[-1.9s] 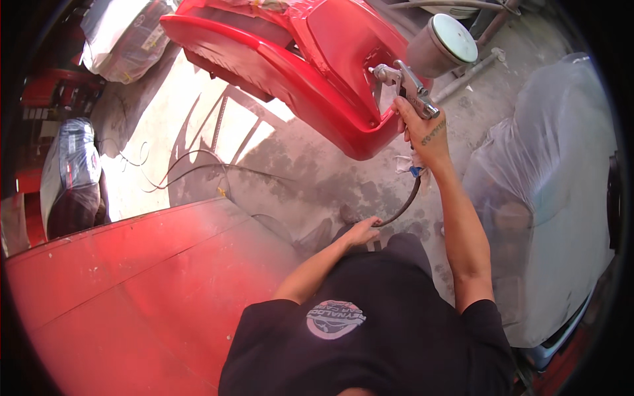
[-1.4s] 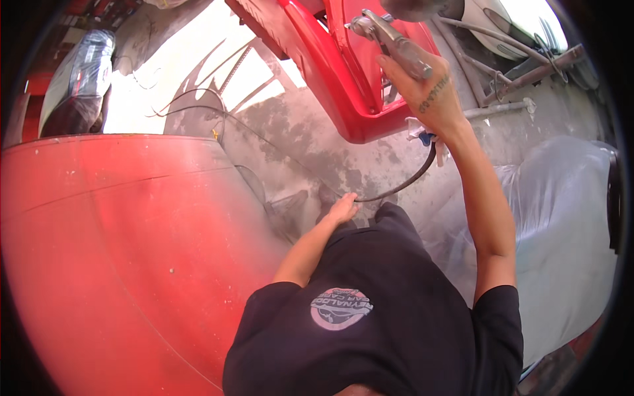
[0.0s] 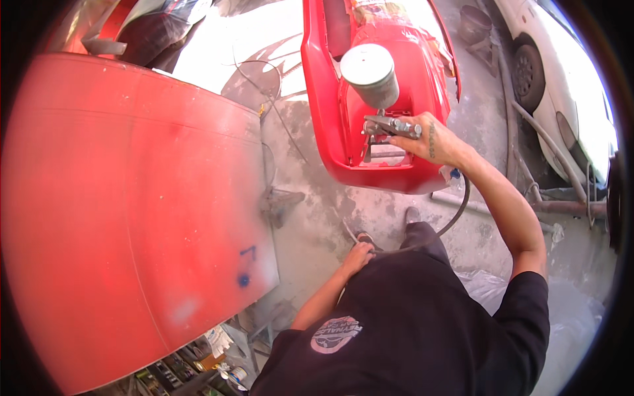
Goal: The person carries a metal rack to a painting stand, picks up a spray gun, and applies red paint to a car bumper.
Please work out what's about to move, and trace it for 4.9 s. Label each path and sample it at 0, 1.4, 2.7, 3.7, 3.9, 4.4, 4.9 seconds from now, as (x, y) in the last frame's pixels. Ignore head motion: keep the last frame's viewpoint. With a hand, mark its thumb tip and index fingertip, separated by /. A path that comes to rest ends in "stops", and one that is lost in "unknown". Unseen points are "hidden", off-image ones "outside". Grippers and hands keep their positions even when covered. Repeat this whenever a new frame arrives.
metal spray gun with paint cup: (381, 115) (394, 38) (421, 124) (439, 161) (427, 201) (486, 71) (457, 206)
black air hose: (444, 230) (433, 210) (494, 216) (491, 221) (490, 228) (499, 190) (510, 214)
left hand: (371, 255)/(370, 249) (378, 256)/(374, 253) (447, 266)/(444, 263) (476, 241)/(470, 236) (480, 243)/(476, 236) (501, 214)/(493, 194) (512, 227)/(506, 214)
right hand: (395, 139)/(388, 128) (390, 65)/(401, 57) (439, 147)/(434, 136) (451, 184)/(448, 169) (445, 214)/(441, 202) (479, 98)/(481, 87) (474, 217)/(466, 205)

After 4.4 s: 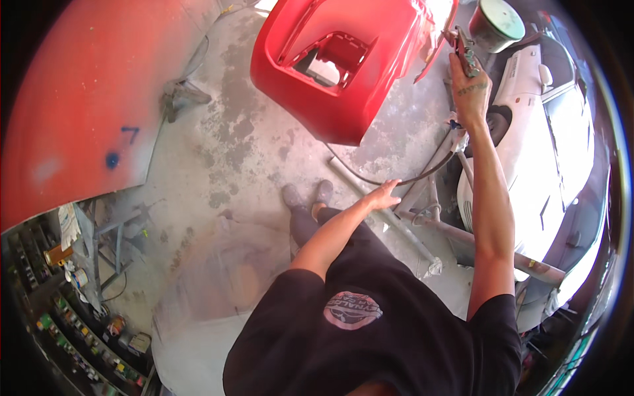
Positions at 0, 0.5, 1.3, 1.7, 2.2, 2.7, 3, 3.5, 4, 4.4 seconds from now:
metal spray gun with paint cup: (471, 48) (368, 148) (405, 124) (325, 169) (434, 114) (448, 114) (406, 171) (434, 144) (410, 168) (394, 184)
black air hose: (408, 180) (408, 210) (404, 211) (368, 216) (408, 206) (421, 192) (392, 176) (419, 198) (411, 211) (390, 213)
left hand: (400, 203)/(400, 181) (404, 222)/(402, 209) (375, 251)/(366, 239) (363, 288)/(354, 280) (350, 280)/(344, 272) (360, 281)/(354, 275) (367, 283)/(361, 276) (375, 288)/(369, 281) (384, 297)/(378, 289) (405, 300)/(409, 293)
right hand: (451, 59)/(455, 59) (380, 169)/(376, 155) (406, 145)/(407, 133) (338, 184)/(336, 174) (432, 134)/(434, 125) (444, 132)/(446, 122) (419, 179)/(415, 170) (430, 158)/(432, 148) (410, 183)/(411, 172) (396, 199)/(398, 188)

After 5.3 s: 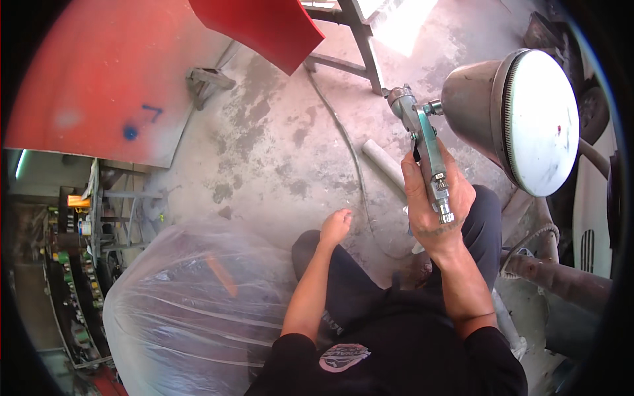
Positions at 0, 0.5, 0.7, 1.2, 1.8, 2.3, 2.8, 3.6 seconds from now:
metal spray gun with paint cup: (428, 121) (334, 127) (387, 111) (307, 136) (388, 139) (390, 138) (395, 106) outside
black air hose: (365, 203) (370, 229) (348, 235) (351, 233) (361, 208) (349, 192) (365, 248) (352, 261)
left hand: (349, 216)/(349, 209) (350, 215)/(350, 210) (352, 216)/(353, 210) (360, 212)/(362, 207) (367, 210)/(369, 202) (388, 224)/(390, 218) (384, 220)/(404, 209) (329, 232)/(327, 223)
right hand: (405, 160)/(420, 136) (342, 157)/(346, 139) (368, 147)/(378, 125) (317, 158)/(321, 142) (376, 173)/(387, 154) (381, 170)/(389, 151) (383, 148)/(389, 119) outside

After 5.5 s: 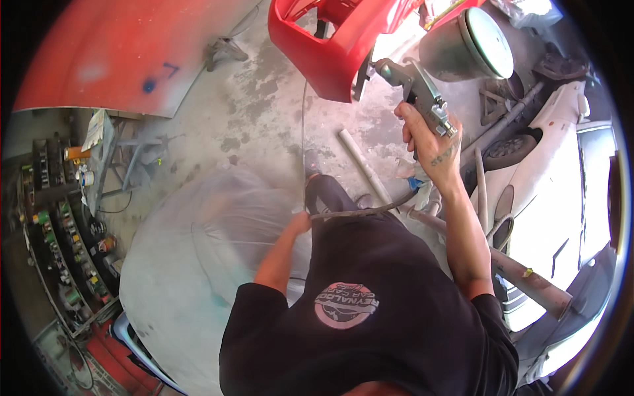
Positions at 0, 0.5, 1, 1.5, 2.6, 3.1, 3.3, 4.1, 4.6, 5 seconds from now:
metal spray gun with paint cup: (424, 83) (561, 62) outside hidden outside hidden outside outside outside outside
black air hose: (367, 211) (444, 167) (469, 156) (462, 109) (442, 97) (450, 61) (457, 63) (508, 14) (504, 12) (498, 16)
left hand: (312, 221)/(310, 221) (401, 165)/(396, 163) (421, 152)/(415, 150) (402, 135)/(398, 135) (442, 145)/(435, 147) (447, 127)/(442, 128) (448, 128)/(444, 130) outside outside outside
right hand: (406, 104)/(404, 113) (546, 51)/(536, 58) (522, 6)/(523, 17) unknown

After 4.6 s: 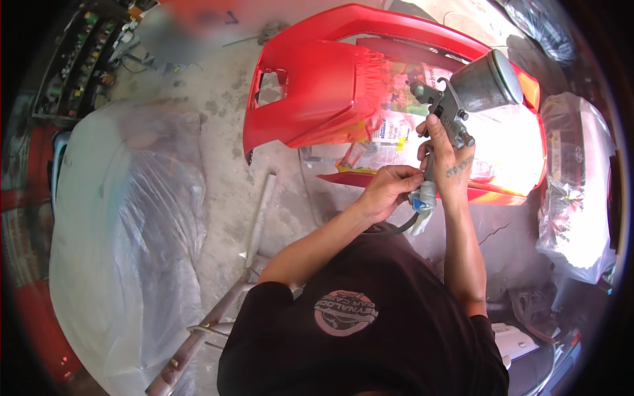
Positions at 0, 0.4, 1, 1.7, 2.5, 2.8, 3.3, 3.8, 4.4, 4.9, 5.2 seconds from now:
metal spray gun with paint cup: (449, 104) (408, 94) (463, 82) (526, 106) (541, 147) (540, 148) (526, 134) (534, 126) (529, 110) (563, 145) (523, 103)
black air hose: (401, 229) (369, 223) (380, 224) (412, 212) (508, 223) (503, 223) (485, 218) (418, 226) (426, 222) (447, 201) (420, 222)
left hand: (419, 175)/(427, 178) (387, 168)/(397, 172) (316, 225)/(325, 222) (328, 255)/(330, 250) (500, 190)/(501, 187) (499, 190)/(502, 190) (486, 182)/(490, 184) (372, 229)/(367, 227) (353, 246)/(346, 245) (370, 232)/(362, 231) (344, 249)/(339, 249)
right hand: (432, 115)/(424, 129) (387, 107)/(385, 122) (439, 85)/(432, 99) (513, 108)/(508, 117) (534, 149)/(521, 156) (531, 150)/(520, 160) (514, 139)/(504, 147) (523, 128)/(513, 138) (523, 120)/(518, 123) (554, 140)/(547, 146) (520, 114)/(515, 119)

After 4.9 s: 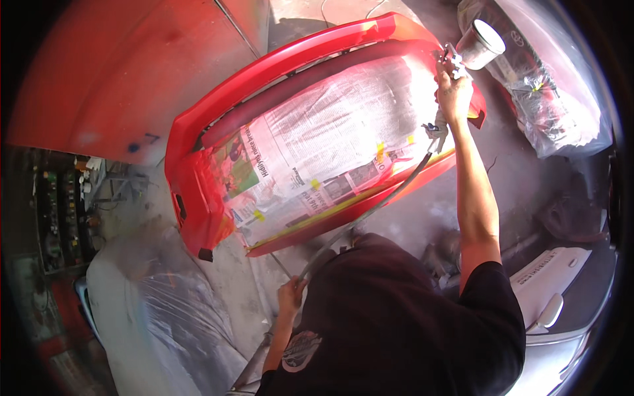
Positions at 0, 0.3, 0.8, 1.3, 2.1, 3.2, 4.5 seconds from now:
metal spray gun with paint cup: (456, 59) (335, 81) (462, 38) (278, 82) (171, 142) (160, 159) (157, 276)
black air hose: (374, 210) (365, 240) (392, 196) (340, 249) (301, 252) (304, 256) (305, 295)
left hand: (304, 281)/(300, 283) (298, 300)/(295, 301) (318, 262)/(313, 261) (280, 300)/(277, 299) (263, 300)/(263, 298) (262, 297)/(262, 296) (268, 307)/(269, 306)
right hand: (439, 66)/(438, 78) (333, 102)/(344, 106) (443, 45)/(445, 58) (270, 108)/(285, 112) (170, 163)/(185, 154) (160, 176)/(178, 171) (167, 285)/(169, 275)

